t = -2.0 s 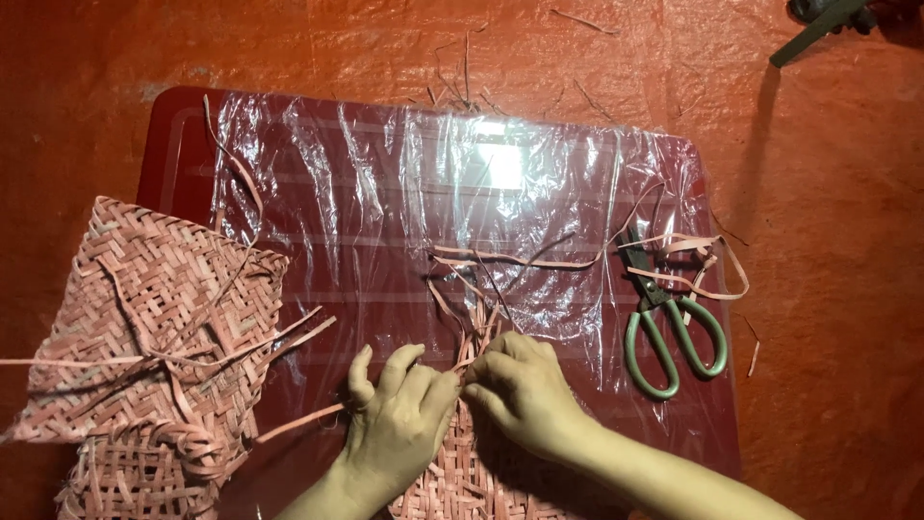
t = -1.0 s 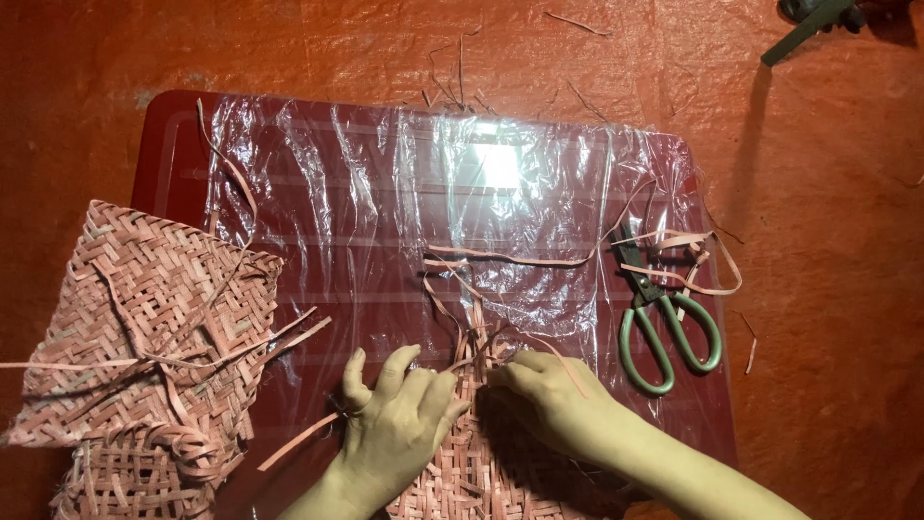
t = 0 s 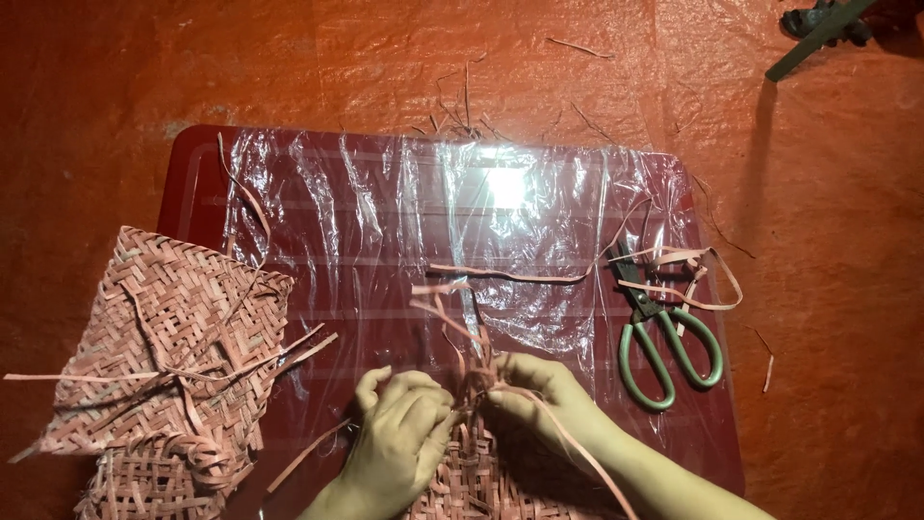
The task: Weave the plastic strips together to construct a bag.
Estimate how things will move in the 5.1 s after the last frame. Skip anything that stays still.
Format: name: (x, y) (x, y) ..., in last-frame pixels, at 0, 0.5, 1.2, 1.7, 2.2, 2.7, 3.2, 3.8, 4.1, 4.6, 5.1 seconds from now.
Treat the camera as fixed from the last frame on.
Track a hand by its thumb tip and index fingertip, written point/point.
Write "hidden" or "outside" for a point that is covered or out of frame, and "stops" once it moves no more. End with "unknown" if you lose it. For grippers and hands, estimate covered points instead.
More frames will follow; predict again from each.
pink woven bag piece with loose strip ends: (482, 474) (486, 475) (489, 479) (488, 462) (488, 459) (496, 483) (508, 492) (497, 486) (502, 497) (509, 505) (489, 466)
left hand: (454, 417)/(444, 426) (446, 429)/(432, 447) (478, 437)/(474, 427) (468, 364)/(464, 367) (450, 355)/(455, 361) (457, 392)/(471, 390) (464, 440)/(490, 414) (468, 409)/(475, 403) (488, 415)/(490, 408) (486, 427)/(495, 433) (477, 361)/(467, 351)
right hand: (488, 396)/(478, 385) (502, 400)/(489, 395) (500, 416)/(496, 407) (496, 353)/(503, 350) (500, 348)/(504, 343) (522, 388)/(522, 378) (535, 402)/(535, 388) (559, 430)/(555, 370) (513, 433)/(501, 421) (539, 466)/(530, 458) (520, 391)/(513, 373)

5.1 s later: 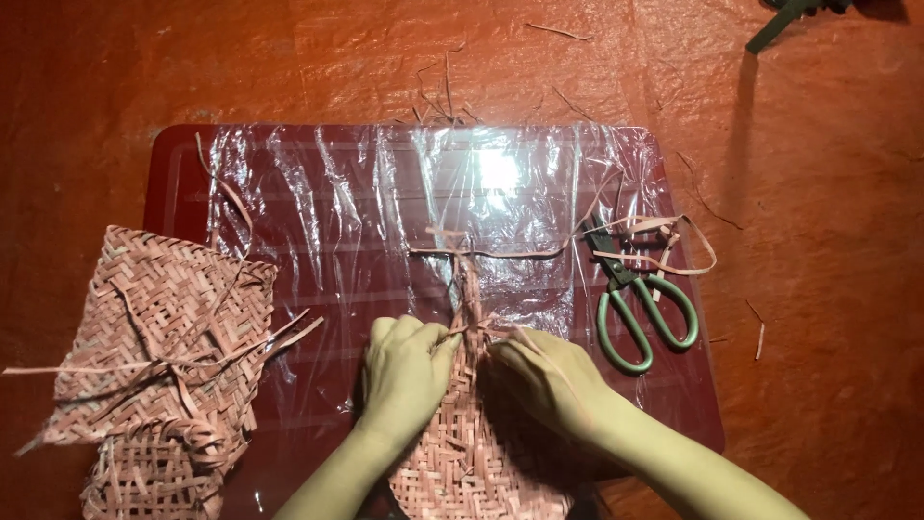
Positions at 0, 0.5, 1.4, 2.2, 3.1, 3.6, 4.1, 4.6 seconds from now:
pink woven bag piece with loose strip ends: (471, 441) (478, 439) (481, 439) (485, 436) (488, 438) (491, 443) stops
left hand: (455, 342)/(446, 334) (450, 359)/(460, 345) (466, 369)/(451, 354) (456, 362)/(452, 354) (454, 362)/(450, 348) (456, 362)/(452, 349) (458, 367)/(454, 338) (459, 372)/(454, 354)
right hand: (498, 368)/(490, 351) (480, 363)/(476, 342) (474, 380)/(481, 355) (477, 368)/(480, 346) (486, 372)/(492, 361) (476, 372)/(482, 349) (479, 373)/(483, 344) (475, 384)/(479, 351)

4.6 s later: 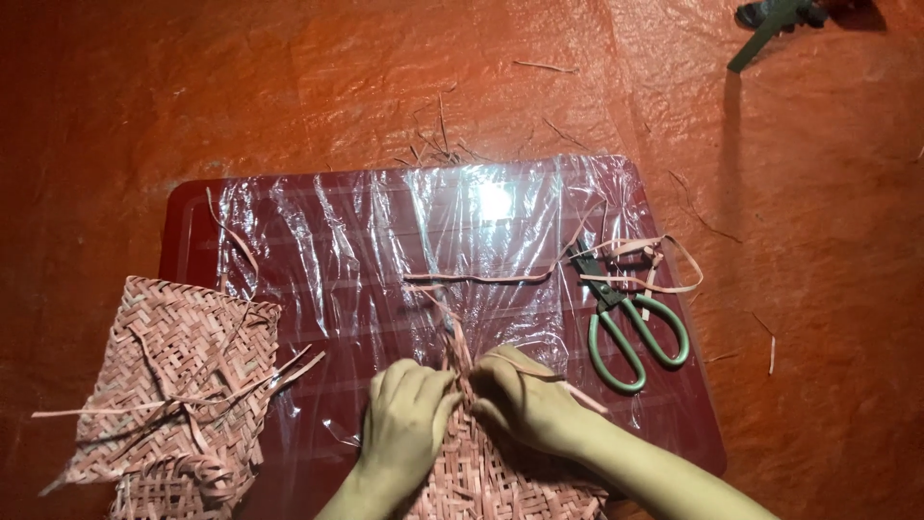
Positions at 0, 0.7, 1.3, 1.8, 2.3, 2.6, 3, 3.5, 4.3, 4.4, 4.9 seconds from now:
pink woven bag piece with loose strip ends: (484, 468) (446, 477) (446, 478) (449, 476) (449, 483) (466, 483) (467, 478) (452, 473) (444, 473) (439, 475) (416, 490)
left hand: (457, 397)/(451, 379) (415, 432)/(419, 417) (421, 434)/(415, 443) (406, 423)/(399, 432) (417, 430)/(410, 435) (424, 438)/(416, 441) (425, 431)/(421, 428) (424, 435)/(431, 403) (434, 404)/(430, 426) (439, 403)/(432, 424) (430, 409)/(410, 435)
right hand: (471, 407)/(474, 375) (484, 425)/(470, 414) (469, 423)/(476, 418) (515, 405)/(502, 402) (468, 424)/(467, 437) (471, 416)/(481, 430) (474, 417)/(491, 426) (487, 434)/(507, 434) (488, 477)/(471, 433) (471, 505)/(460, 464) outside/(438, 488)

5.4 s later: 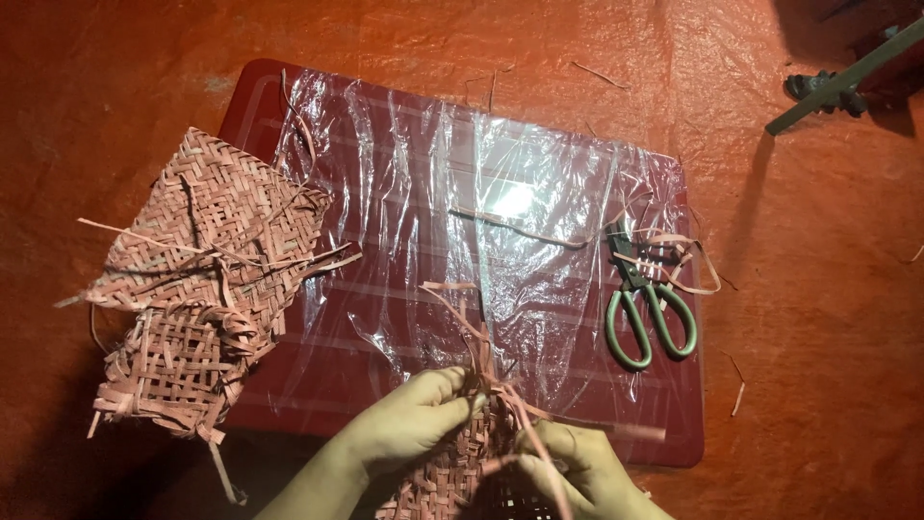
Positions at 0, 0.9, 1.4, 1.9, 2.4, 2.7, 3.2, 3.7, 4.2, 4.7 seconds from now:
pink woven bag piece with loose strip ends: (465, 465) (471, 472) (473, 473) (479, 476) stops
left hand: (479, 402)/(485, 418) (486, 398)/(463, 427) (494, 403)/(483, 430) (500, 410)/(477, 436) (498, 409)/(466, 429) (498, 412)/(475, 436) (481, 427)/(488, 441) (491, 422)/(503, 440) (482, 427)/(462, 445) (494, 429)/(493, 448)
right hand: (519, 460)/(511, 463) (525, 450)/(534, 455) (524, 445)/(528, 447) (530, 443)/(523, 435) (528, 450)/(524, 441) (532, 452)/(532, 446) (518, 446)/(542, 455) (503, 441)/(535, 446) (520, 440)/(521, 438) (506, 446)/(518, 437)

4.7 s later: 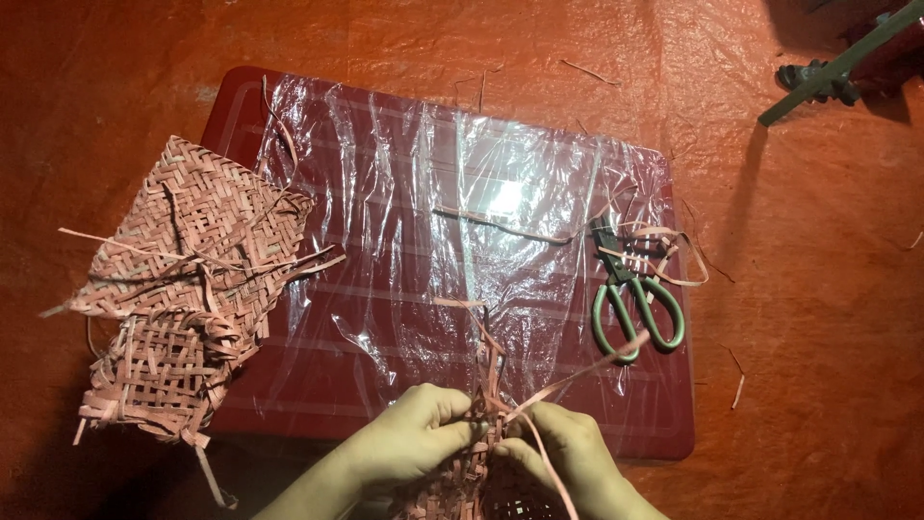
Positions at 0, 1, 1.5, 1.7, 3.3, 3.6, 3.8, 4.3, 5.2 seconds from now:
pink woven bag piece with loose strip ends: (474, 477) (452, 476) (434, 475) (459, 458) (496, 468) (467, 463) (460, 462) (463, 460) (461, 483)
left hand: (485, 428)/(483, 447) (482, 410)/(474, 432) (483, 410)/(468, 435) (479, 411)/(455, 435) (491, 412)/(464, 428) (481, 407)/(457, 426) (484, 411)/(465, 432) (484, 427)/(498, 425) (482, 416)/(487, 443)
right hand: (498, 444)/(510, 435) (488, 440)/(475, 432) (452, 473)/(451, 458) (439, 492)/(438, 479) (518, 507)/outside outside (461, 505)/(415, 505) (423, 515)/(411, 492) (496, 456)/(515, 472)

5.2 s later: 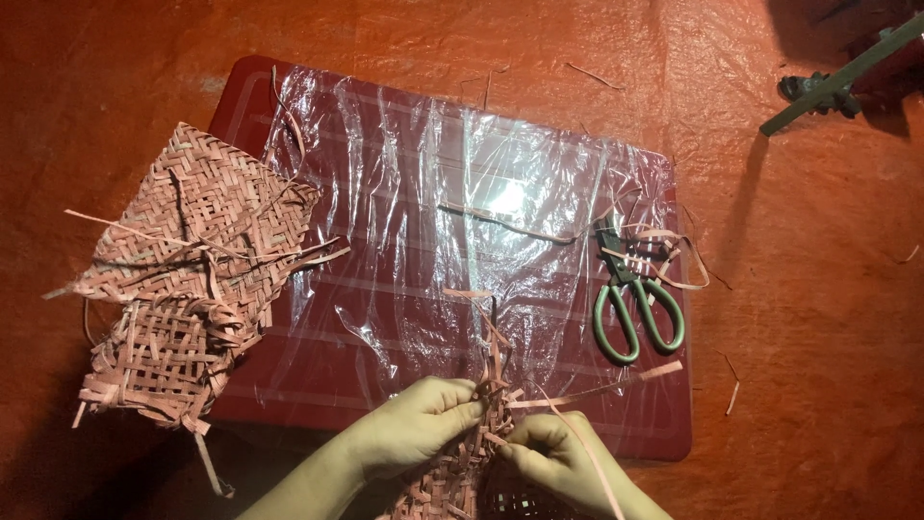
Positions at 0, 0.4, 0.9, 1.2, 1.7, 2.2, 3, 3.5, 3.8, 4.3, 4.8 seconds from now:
pink woven bag piece with loose strip ends: (465, 474) (470, 476) (465, 475) (470, 476) (473, 478) (473, 482) (444, 478) (459, 461) (487, 468) (476, 451) (459, 481)
left hand: (488, 408)/(492, 435) (497, 408)/(491, 434) (490, 404)/(480, 429) (490, 406)/(487, 432) (493, 418)/(463, 436) (493, 426)/(493, 444) (492, 409)/(485, 436) (491, 413)/(466, 437) (488, 414)/(474, 439) (490, 415)/(476, 437) (498, 411)/(505, 425)
right hand: (499, 449)/(517, 465) (505, 443)/(539, 459) (493, 446)/(502, 444) (506, 456)/(507, 442) (527, 448)/(495, 422) (507, 466)/(504, 438) (475, 450)/(463, 441) (460, 497)/(456, 467) unknown

